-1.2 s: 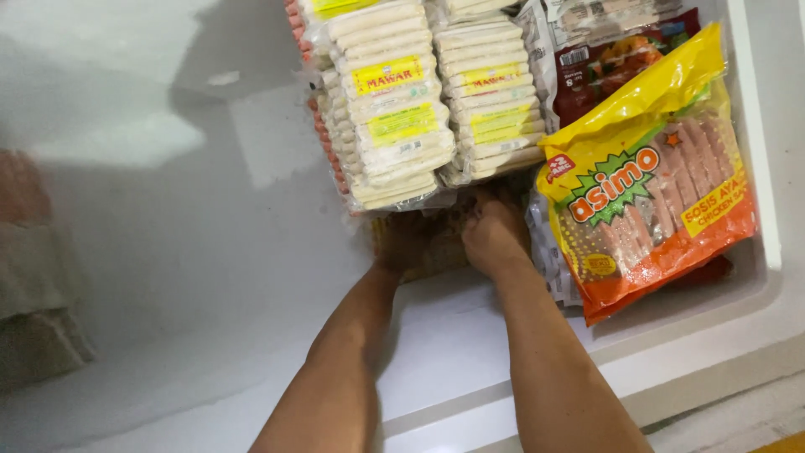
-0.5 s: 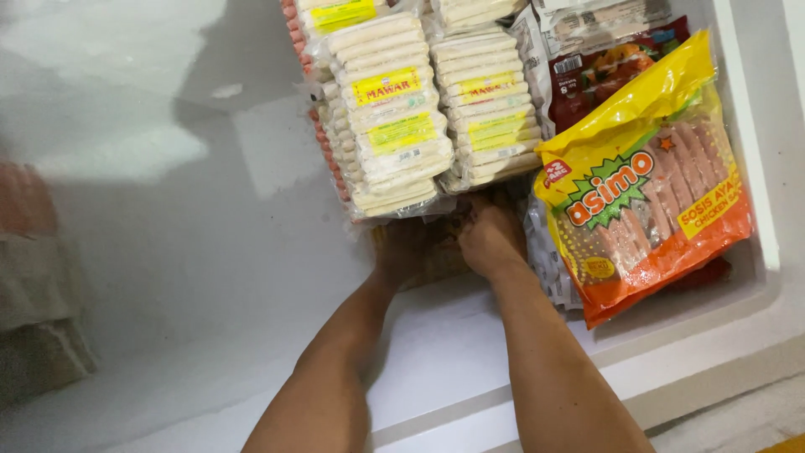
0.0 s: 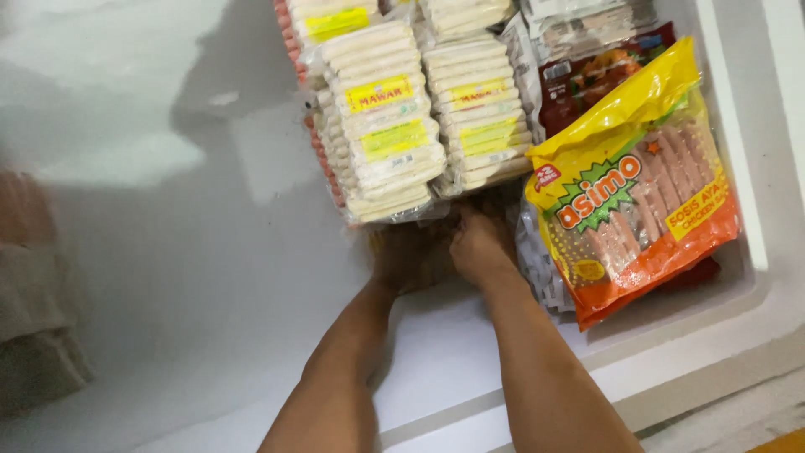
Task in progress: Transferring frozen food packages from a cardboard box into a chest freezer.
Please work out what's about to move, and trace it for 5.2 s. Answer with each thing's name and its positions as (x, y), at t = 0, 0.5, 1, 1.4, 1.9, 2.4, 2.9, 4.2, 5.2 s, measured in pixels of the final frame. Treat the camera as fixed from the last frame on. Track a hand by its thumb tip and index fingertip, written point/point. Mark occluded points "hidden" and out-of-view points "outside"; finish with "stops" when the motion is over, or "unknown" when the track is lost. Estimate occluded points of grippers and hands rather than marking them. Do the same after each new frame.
clear sausage pack with yellow print: (430, 254) (432, 254) (424, 241) (454, 261) (469, 308) stops
pink sausage pack with yellow and blue label: hidden hidden hidden hidden outside outside outside (728, 429) outside
left hand: (437, 227)/(420, 201) (451, 238)/(442, 205) (462, 273)/(458, 214) (486, 257)/(478, 215) outside outside (725, 386)/(671, 400) (663, 325)/(621, 319) outside
right hand: (462, 233)/(453, 210) (467, 234)/(457, 203) (475, 245)/(470, 194) (524, 286)/(524, 221) unknown

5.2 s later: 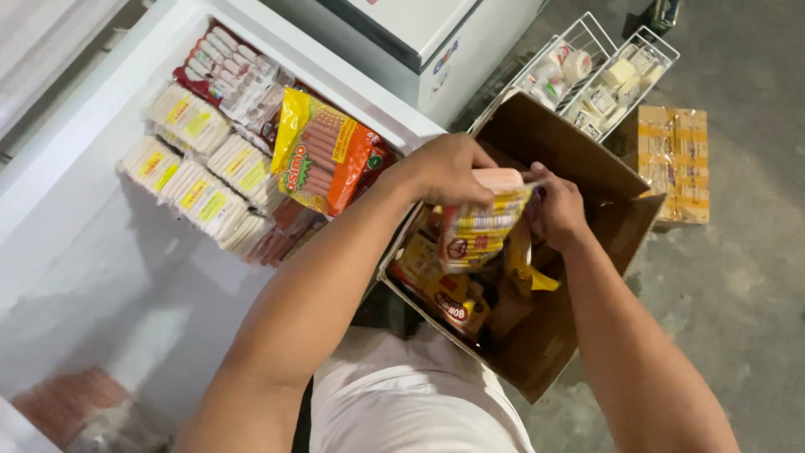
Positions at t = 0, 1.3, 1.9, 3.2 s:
pink sausage pack with yellow and blue label: (484, 219) (145, 306) (187, 297) (279, 247)
small pink cloth: hidden (150, 228) (214, 216) (290, 217)
left hand: (484, 200)/(487, 178) (142, 273)/(172, 243) (181, 299)/(193, 261) (309, 278)/(308, 242)
right hand: (541, 169)/(519, 181) (145, 239)/(125, 203) (206, 228)/(203, 215) (291, 212)/(280, 202)

